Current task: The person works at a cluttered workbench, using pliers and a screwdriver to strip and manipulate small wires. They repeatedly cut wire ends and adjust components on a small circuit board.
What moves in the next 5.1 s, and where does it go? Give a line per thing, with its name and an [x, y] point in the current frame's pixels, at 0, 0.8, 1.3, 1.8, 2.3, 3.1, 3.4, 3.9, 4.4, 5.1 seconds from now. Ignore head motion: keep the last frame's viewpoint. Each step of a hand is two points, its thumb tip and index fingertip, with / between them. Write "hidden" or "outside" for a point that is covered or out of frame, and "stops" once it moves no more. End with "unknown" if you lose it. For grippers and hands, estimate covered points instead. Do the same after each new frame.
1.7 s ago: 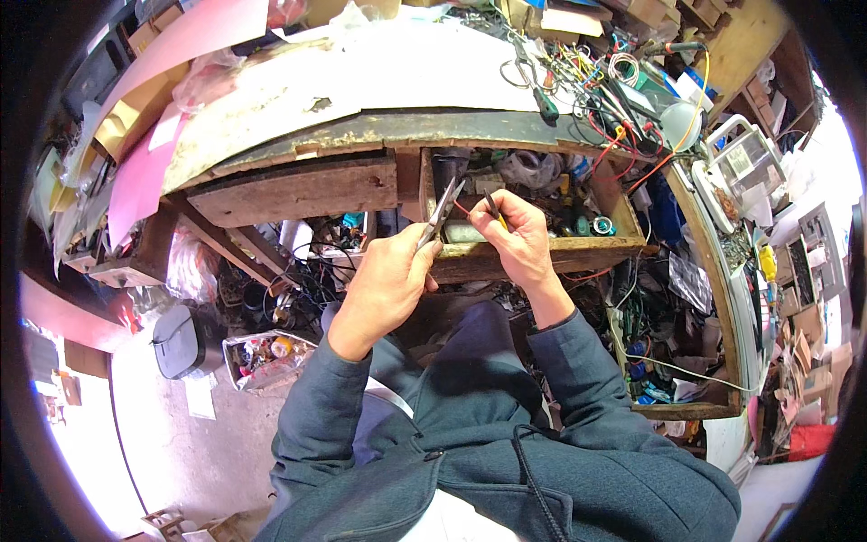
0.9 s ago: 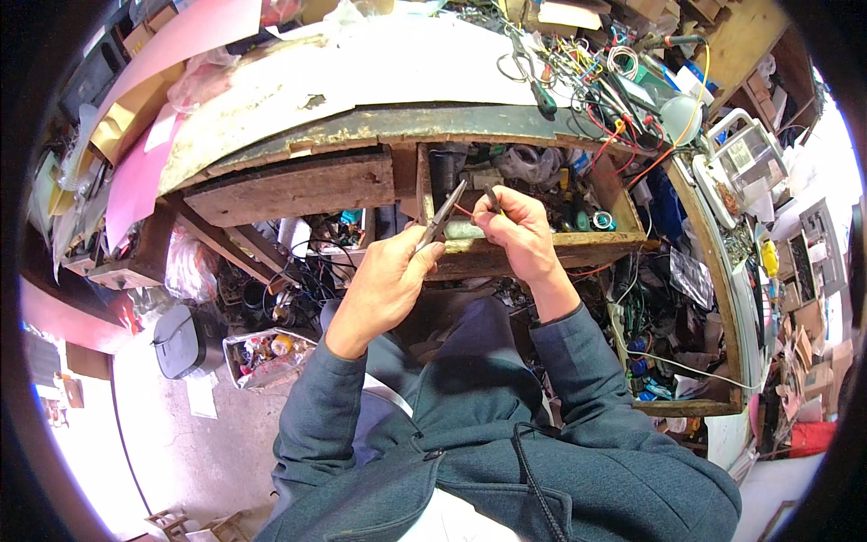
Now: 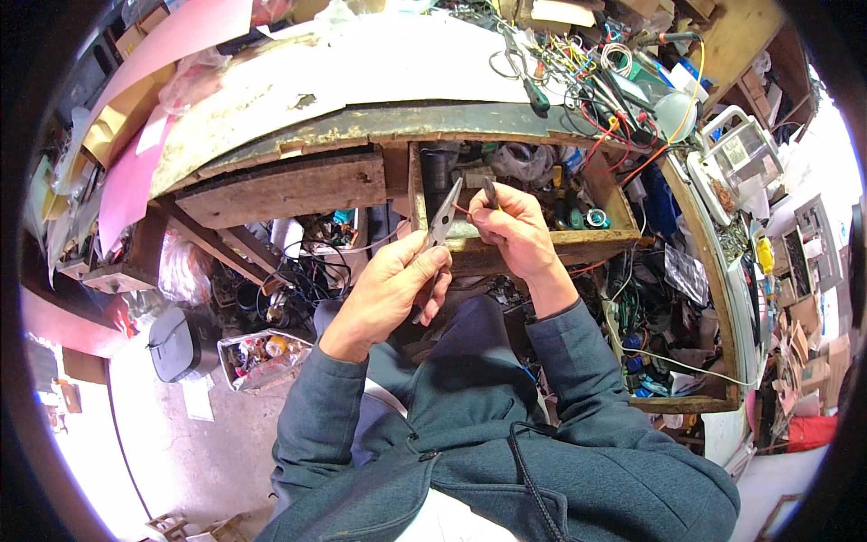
metal needle-nose pliers: [440, 226] [413, 223] [408, 232] [406, 239] [410, 244] [411, 242] [393, 241] [374, 243] [386, 255] [371, 221]
yellow-handled wire cutters: [492, 198] [452, 210] [441, 219] [433, 226] [440, 235] [434, 226] [446, 210] [426, 228] [437, 204] [432, 233]
short red wire: [462, 209] hidden hidden hidden hidden [419, 218] [401, 220] [386, 218] [399, 219] [400, 249]
left hand: [443, 249]/[447, 266] [423, 240]/[419, 261] [420, 251]/[422, 268] [420, 257]/[427, 269] [424, 263]/[429, 278] [422, 258]/[430, 280] [406, 259]/[416, 280] [385, 262]/[395, 278] [393, 276]/[405, 278] [396, 248]/[394, 244]
right hand: [479, 215]/[474, 216] [460, 235]/[472, 225] [451, 242]/[461, 228] [440, 245]/[453, 239] [440, 254]/[462, 258] [426, 246]/[443, 253] [429, 232]/[444, 239] [403, 247]/[397, 248] [412, 221]/[410, 224] [414, 255]/[414, 251]

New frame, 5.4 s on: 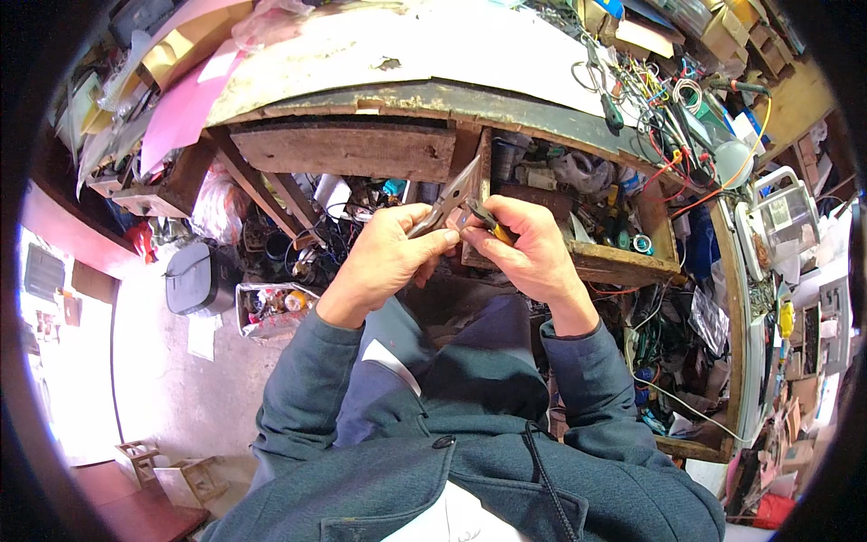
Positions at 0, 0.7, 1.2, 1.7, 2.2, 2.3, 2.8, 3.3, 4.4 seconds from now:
metal needle-nose pliers: [444, 205] [431, 195] [433, 195] [432, 200] [442, 196] [435, 194] [431, 194] stops
yellow-handled wire cutters: [490, 222] [492, 233] [490, 228] [470, 223] [505, 217] [495, 218] [494, 225] [494, 226] [488, 230]
left hand: [456, 237]/[453, 239] [444, 228]/[445, 229] [450, 232]/[451, 230] [447, 234]/[448, 231] [456, 232]/[454, 235] [449, 231]/[449, 233] [446, 225]/[449, 229] stops
right hand: [469, 234]/[474, 227] [475, 238]/[480, 220] [465, 240]/[466, 232] [465, 238]/[474, 233] [478, 228]/[471, 221] [475, 231]/[466, 223] [471, 237]/[467, 232] [471, 238]/[472, 232] [462, 245]/[460, 241]

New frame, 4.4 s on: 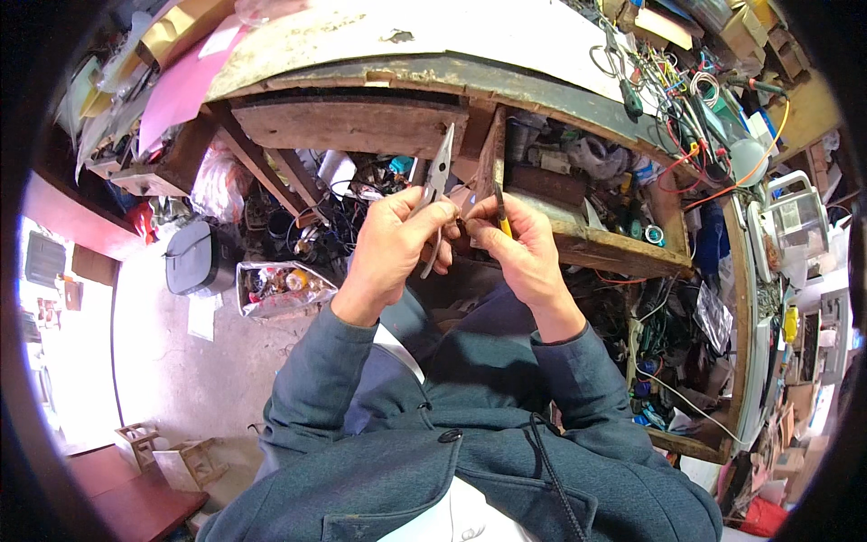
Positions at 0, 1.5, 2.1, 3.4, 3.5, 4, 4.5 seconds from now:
metal needle-nose pliers: [438, 178] [439, 174] [427, 179] [440, 208] [440, 205] [445, 197] [409, 186]
yellow-handled wire cutters: [501, 213] [498, 216] [483, 219] [480, 220] [482, 218] [520, 213] [522, 214]
left hand: [452, 205]/[454, 216] [448, 204]/[451, 213] [446, 207]/[441, 213] [448, 236]/[446, 234] [449, 232]/[446, 233] [460, 224]/[456, 227] [430, 214]/[429, 215]
right hand: [473, 227]/[471, 223] [472, 228]/[472, 223] [471, 227]/[475, 214] [466, 229]/[472, 229] [470, 225]/[477, 227] [481, 217]/[481, 223] [483, 229]/[492, 233]

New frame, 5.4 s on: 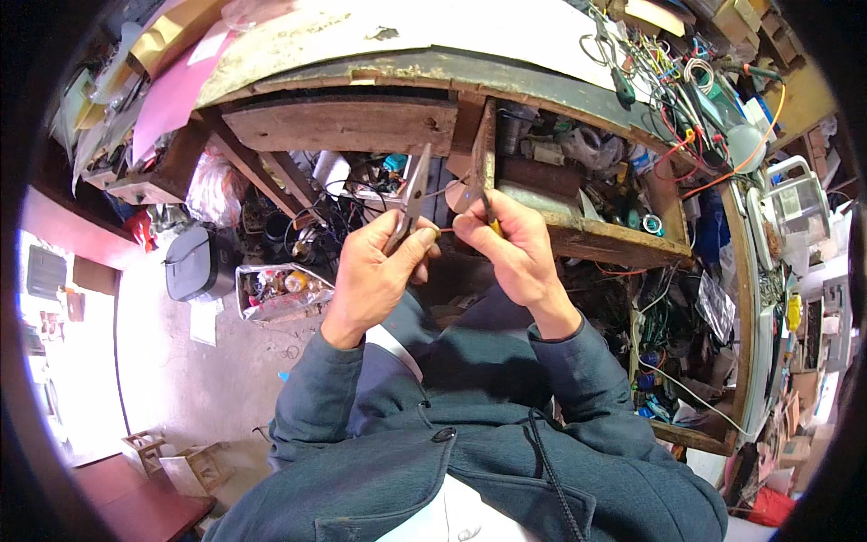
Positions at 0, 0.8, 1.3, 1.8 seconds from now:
metal needle-nose pliers: [412, 202] [403, 189] [397, 204] [382, 203]
yellow-handled wire cutters: [489, 214] [458, 232] [442, 246] [426, 250]
left hand: [431, 233]/[434, 235] [435, 235]/[428, 214] [420, 244]/[423, 215] [404, 244]/[406, 205]
right hand: [463, 226]/[469, 227] [447, 250]/[450, 244] [431, 264]/[440, 254] [427, 261]/[441, 251]

